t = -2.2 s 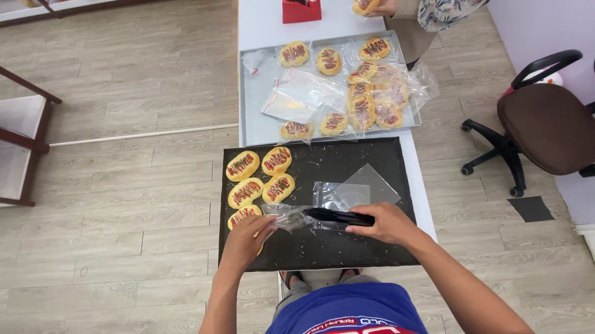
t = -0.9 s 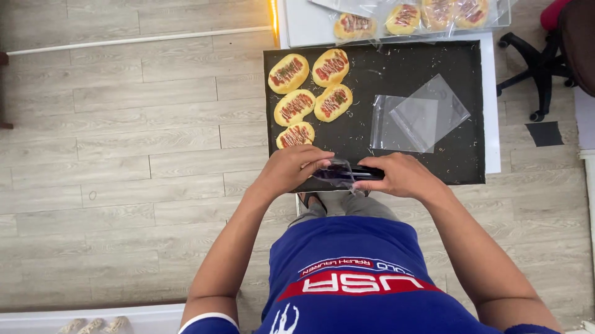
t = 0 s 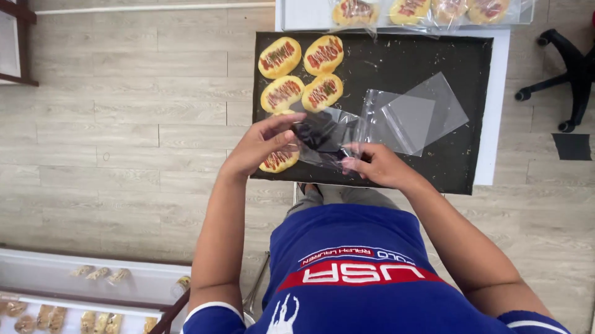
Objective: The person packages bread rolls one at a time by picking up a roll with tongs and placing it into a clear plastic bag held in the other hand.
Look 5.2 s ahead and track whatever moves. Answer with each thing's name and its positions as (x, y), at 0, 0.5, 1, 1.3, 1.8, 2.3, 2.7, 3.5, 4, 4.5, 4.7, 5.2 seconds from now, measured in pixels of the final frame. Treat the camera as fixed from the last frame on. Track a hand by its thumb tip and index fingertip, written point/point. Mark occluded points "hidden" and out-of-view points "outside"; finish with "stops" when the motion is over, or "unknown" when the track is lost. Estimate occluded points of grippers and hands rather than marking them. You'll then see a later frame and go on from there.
black plastic tongs: (327, 142) (330, 164) (359, 123) (361, 121) (366, 114) (344, 113) (343, 114) (334, 114) (331, 149) (360, 160) (371, 163) (376, 172)
clear plastic bag: (327, 137) (319, 155) (232, 138) (217, 137) (207, 137) (217, 138) (214, 142) (219, 138) (277, 128) (342, 140) (360, 152) (375, 161)
oval bread roll with red topping: (322, 93) (322, 93) (322, 93) (322, 93) (322, 93) (322, 93) (320, 97) (326, 99) (317, 137) (345, 151) (356, 151) (360, 166)
left hand: (293, 136)/(303, 118) (302, 161)/(299, 137) (218, 150)/(232, 134) (202, 147)/(222, 131) (186, 146)/(217, 130) (196, 146)/(227, 132) (194, 149)/(226, 135) (198, 147)/(228, 133) (260, 131)/(278, 117) (314, 130)/(318, 111) (332, 135)/(339, 121) (341, 151)/(353, 136)
right hand: (344, 164)/(344, 165) (343, 173)/(343, 160) (364, 122)/(361, 132) (366, 116)/(364, 128) (366, 110)/(369, 115) (345, 115)/(348, 122) (346, 118)/(345, 127) (338, 128)/(340, 124) (349, 168)/(343, 156) (382, 173)/(373, 159) (393, 173)/(383, 162) (398, 183)/(387, 173)

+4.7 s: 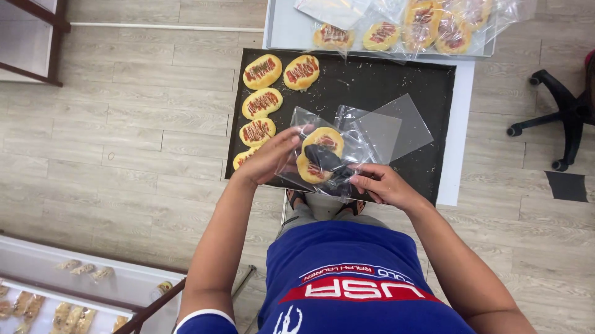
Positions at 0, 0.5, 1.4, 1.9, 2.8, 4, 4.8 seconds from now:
black plastic tongs: (335, 169) (338, 177) (310, 161) (326, 108) (333, 29) (443, 157) (372, 147)
clear plastic bag: (321, 156) (333, 166) (284, 160) (295, 136) (300, 44) (295, 46) (295, 46)
oval bread roll with red topping: (320, 155) (321, 170) (274, 157) (281, 137) (295, 42) stops
clear plastic bag: (394, 129) (394, 129) (394, 129) (394, 129) (394, 129) (381, 131) (306, 157)
left hand: (295, 137)/(307, 127) (303, 153)/(321, 143) (254, 137)/(279, 145) (262, 125)/(288, 130) (232, 147)/(259, 146) (344, 131)/(349, 126) (278, 167)/(298, 160)
right hand: (354, 179)/(347, 170) (356, 188)/(350, 179) (314, 168)/(336, 152) (296, 145)/(322, 122) (299, 61)/(321, 51) (427, 189)/(425, 167) (370, 171)/(385, 144)

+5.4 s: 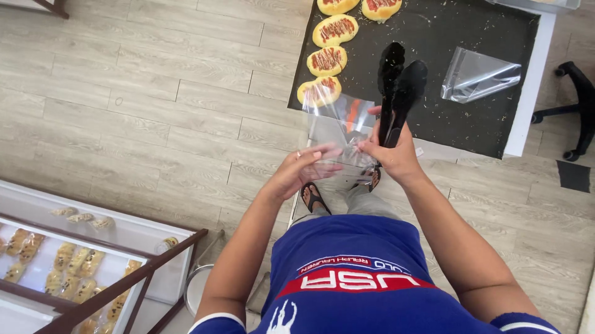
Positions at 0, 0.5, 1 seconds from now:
black plastic tongs: (396, 96) (334, 166) (373, 132)
clear plastic bag: (337, 130) (294, 117) (387, 116)
left hand: (321, 153)/(332, 142) (283, 127)/(285, 119) (367, 150)/(371, 143)
right hand: (360, 144)/(372, 111) (352, 173)/(346, 182) (386, 151)/(381, 155)

